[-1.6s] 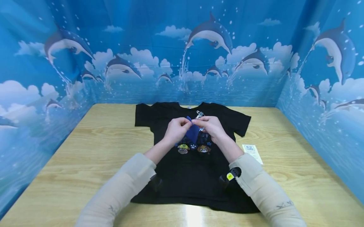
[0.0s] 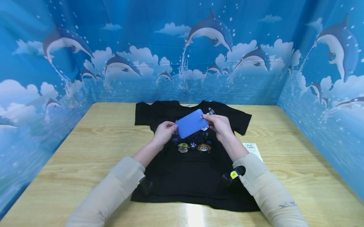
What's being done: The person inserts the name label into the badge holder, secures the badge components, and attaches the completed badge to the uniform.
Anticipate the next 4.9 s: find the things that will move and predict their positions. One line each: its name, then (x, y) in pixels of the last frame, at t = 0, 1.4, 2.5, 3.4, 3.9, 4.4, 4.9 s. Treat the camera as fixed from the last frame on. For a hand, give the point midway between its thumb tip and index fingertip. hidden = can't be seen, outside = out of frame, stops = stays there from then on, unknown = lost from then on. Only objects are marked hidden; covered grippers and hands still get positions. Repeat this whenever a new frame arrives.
small metal badge clip: (210, 112) (208, 115) (227, 123) (241, 133) (240, 138) stops
right hand: (203, 116) (203, 119) (224, 129) (240, 140) (242, 144) (241, 145) (245, 140)

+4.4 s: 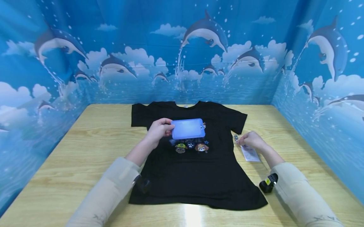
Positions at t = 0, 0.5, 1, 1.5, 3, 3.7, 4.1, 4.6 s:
right hand: (238, 144) (241, 140) (243, 132) (240, 129) (203, 126) (200, 128) stops

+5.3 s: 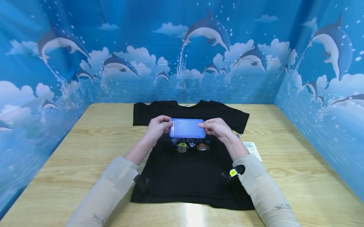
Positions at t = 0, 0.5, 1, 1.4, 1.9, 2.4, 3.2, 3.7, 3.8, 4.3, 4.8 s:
right hand: (199, 126) (201, 124) (202, 125) (203, 126) (202, 127) (203, 128) (206, 126) (206, 124) (206, 124) (206, 123) (209, 123)

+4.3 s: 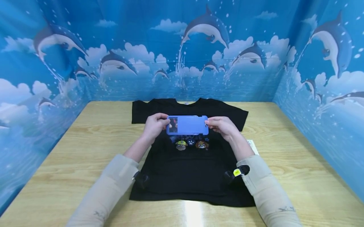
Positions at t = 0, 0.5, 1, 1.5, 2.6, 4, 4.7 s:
blue badge holder back plate: (193, 125) (195, 125) (195, 125) (196, 125) (199, 126) (201, 126) (212, 123)
right hand: (205, 121) (208, 121) (207, 121) (209, 121) (212, 122) (214, 123) (225, 120)

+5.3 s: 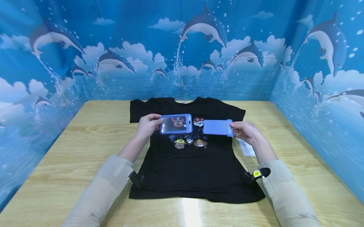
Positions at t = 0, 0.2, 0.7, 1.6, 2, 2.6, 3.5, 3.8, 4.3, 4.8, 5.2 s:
blue badge holder frame with clear window: (176, 124) (177, 125) (177, 125) (178, 127) (179, 127) (180, 128) (182, 130) stops
blue badge holder back plate: (218, 127) (219, 131) (217, 140) (217, 144) stops
white printed name label: (246, 148) (246, 148) (246, 148) (246, 148) (246, 148) (246, 148) (246, 148) (246, 148) (257, 147) (258, 146) (254, 144)
left hand: (162, 118) (162, 119) (163, 119) (165, 120) (165, 120) (166, 121) (168, 122) stops
right hand: (231, 125) (231, 129) (229, 137) (229, 142) (234, 139) (245, 132) (251, 138) (249, 139) stops

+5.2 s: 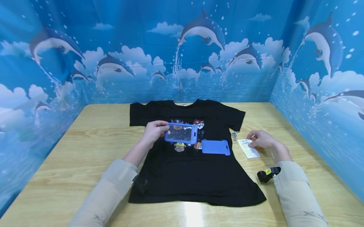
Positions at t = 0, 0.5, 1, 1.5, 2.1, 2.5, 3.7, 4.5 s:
white printed name label: (249, 148) (249, 148) (251, 150) (250, 148) (244, 136) (240, 129) (224, 124) (203, 120)
right hand: (247, 142) (249, 141) (252, 143) (254, 140) (253, 132) (251, 128) (232, 125) (213, 122)

